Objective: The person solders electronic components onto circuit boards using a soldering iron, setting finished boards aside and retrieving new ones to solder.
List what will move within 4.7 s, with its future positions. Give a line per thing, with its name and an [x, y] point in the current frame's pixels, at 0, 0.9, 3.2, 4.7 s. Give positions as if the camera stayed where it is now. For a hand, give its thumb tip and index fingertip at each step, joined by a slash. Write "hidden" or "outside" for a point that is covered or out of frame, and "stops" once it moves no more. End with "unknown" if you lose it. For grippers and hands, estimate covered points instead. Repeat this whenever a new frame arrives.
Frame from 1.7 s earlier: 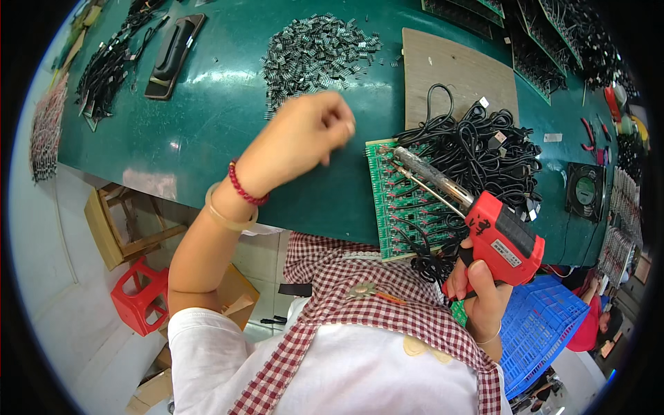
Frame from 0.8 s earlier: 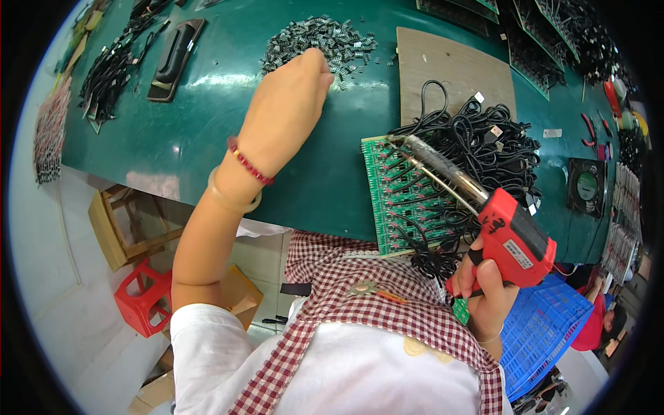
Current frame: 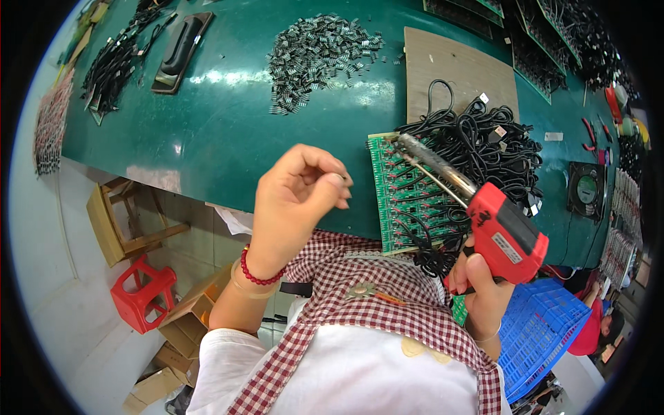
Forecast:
red soldering gun: [491, 211] [477, 201] [481, 227] [505, 214]
small black pinned component: [344, 178] [417, 249] [367, 156] hidden
left hand: [335, 175]/[337, 170] [402, 248]/[404, 243] [365, 160]/[361, 166] [439, 275]/[437, 266]
right hand: [467, 256]/[469, 237] [431, 266]/[435, 245] [462, 268]/[465, 247] [451, 272]/[456, 275]

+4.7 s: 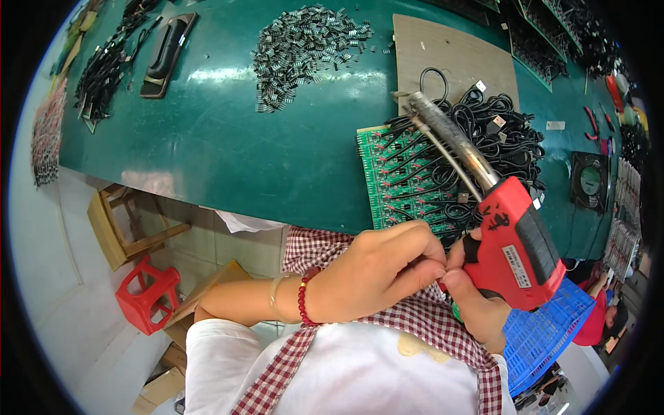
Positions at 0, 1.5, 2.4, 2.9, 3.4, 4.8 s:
red soldering gun: [506, 211] [487, 217] [475, 232] [477, 232] [477, 237] [478, 240]
small black pinned component: [445, 270] [362, 163] [364, 161] [364, 162] hidden [363, 162]
left hand: [437, 274]/[435, 265] [358, 168]/[355, 176] stops
right hand: [449, 271]/[454, 274] [466, 262]/[467, 239] [456, 271]/[456, 261] [457, 273]/[460, 253] [457, 276]/[455, 269] [456, 278]/[454, 283]

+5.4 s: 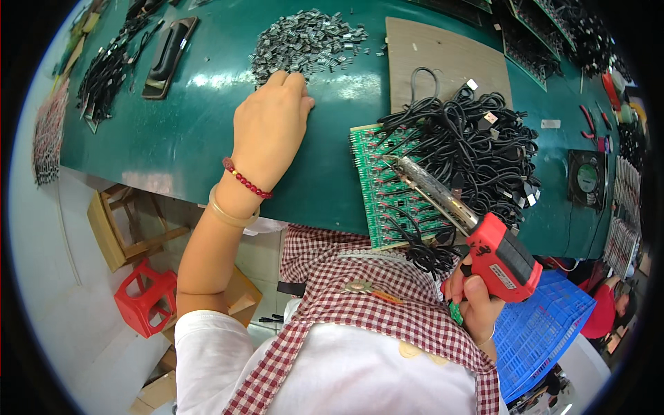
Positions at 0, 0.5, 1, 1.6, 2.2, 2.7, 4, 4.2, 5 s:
red soldering gun: [491, 238] [613, 302] [606, 249] [567, 239] [469, 206] [460, 214] [467, 248] [461, 246] [469, 250]
small black pinned component: hidden hidden hidden hidden [413, 263] [401, 260] [357, 172] stops
left hand: [308, 103]/[298, 93] [269, 108]/[266, 102] [264, 100]/[272, 92] [340, 173]/[354, 173] [407, 264]/[406, 253] [383, 250]/[387, 251] [353, 176]/[350, 181] stops
right hand: [474, 278]/[470, 256] [603, 296]/[603, 284] [599, 243]/[595, 245] [526, 282]/[531, 242] [419, 266]/[431, 233] [417, 271]/[435, 233] [440, 287]/[441, 269] [438, 284]/[439, 270] [444, 288]/[447, 260]

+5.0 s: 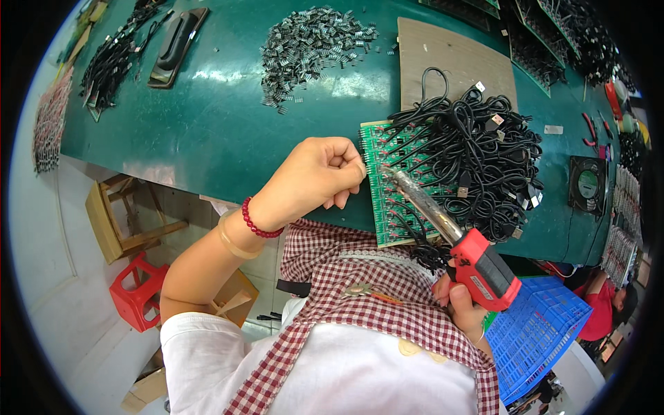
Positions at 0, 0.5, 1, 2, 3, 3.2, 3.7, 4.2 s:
red soldering gun: [473, 252] [482, 260] [443, 194] hidden [479, 224] [469, 227] [475, 258] [461, 253]
left hand: [362, 172]/[358, 179] [297, 103]/[291, 100] [340, 150]/[328, 157] [395, 226]/[400, 206] [327, 155]/[328, 150] [355, 172]/[345, 181] [361, 187]/[357, 191] [363, 184]/[357, 189]
right hand: [447, 289]/[451, 261] [458, 295]/[451, 274] [415, 260]/[428, 216] [438, 258]/[458, 219] [461, 258]/[472, 215] [449, 284]/[463, 253] [453, 296]/[453, 275] [440, 292]/[440, 280]

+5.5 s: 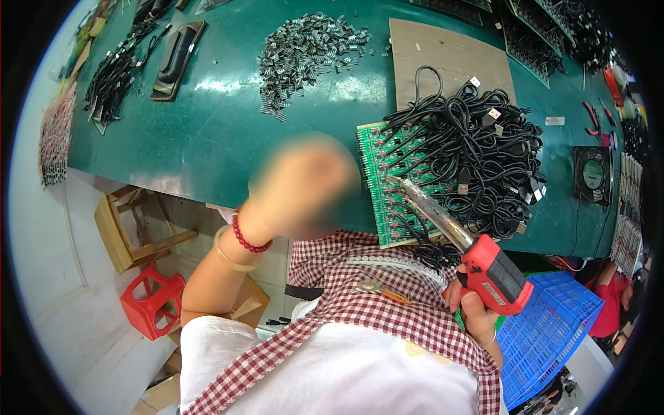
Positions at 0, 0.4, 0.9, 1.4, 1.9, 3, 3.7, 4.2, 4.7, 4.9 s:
red soldering gun: [485, 258] [496, 259] [517, 250] [519, 233] [490, 225] [486, 257] [470, 263] [471, 262] [476, 266] [472, 269]
small black pinned component: hidden hidden hidden hidden [440, 281] [370, 201] [369, 196] stops
left hand: [342, 170]/[335, 169] [276, 118]/[267, 112] [287, 123]/[282, 118] [385, 220]/[390, 216] [434, 285]/[437, 275] [365, 201]/[362, 206] [369, 196]/[363, 205] stops
right hand: [461, 299]/[459, 271] [477, 296]/[471, 262] [500, 288]/[488, 256] [470, 278]/[485, 238] [440, 284]/[459, 240] [465, 299]/[463, 263] [445, 301]/[447, 295] [447, 299]/[448, 291] [449, 304]/[449, 296] [447, 305]/[448, 295]

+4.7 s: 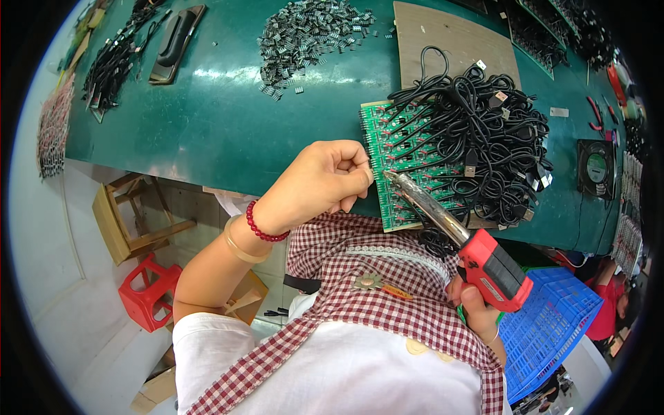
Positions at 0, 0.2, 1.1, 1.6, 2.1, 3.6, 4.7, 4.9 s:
red soldering gun: [481, 253] [477, 256] [500, 257] [489, 229] [481, 228] [474, 259] [481, 259] [474, 257]
small black pinned component: hidden hidden hidden [438, 270] [412, 257] [374, 185] hidden hidden
left hand: [372, 174]/[364, 183] [372, 175]/[364, 183] [298, 92]/[294, 84] [431, 273]/[429, 268] [400, 247]/[403, 244] [371, 187]/[367, 193] [351, 164]/[348, 169] [293, 94]/[284, 90]
right hand: [453, 292]/[453, 284] [451, 293]/[452, 283] [479, 294]/[472, 262] [437, 278]/[445, 259] [438, 275]/[448, 248] [447, 295]/[448, 289] stops

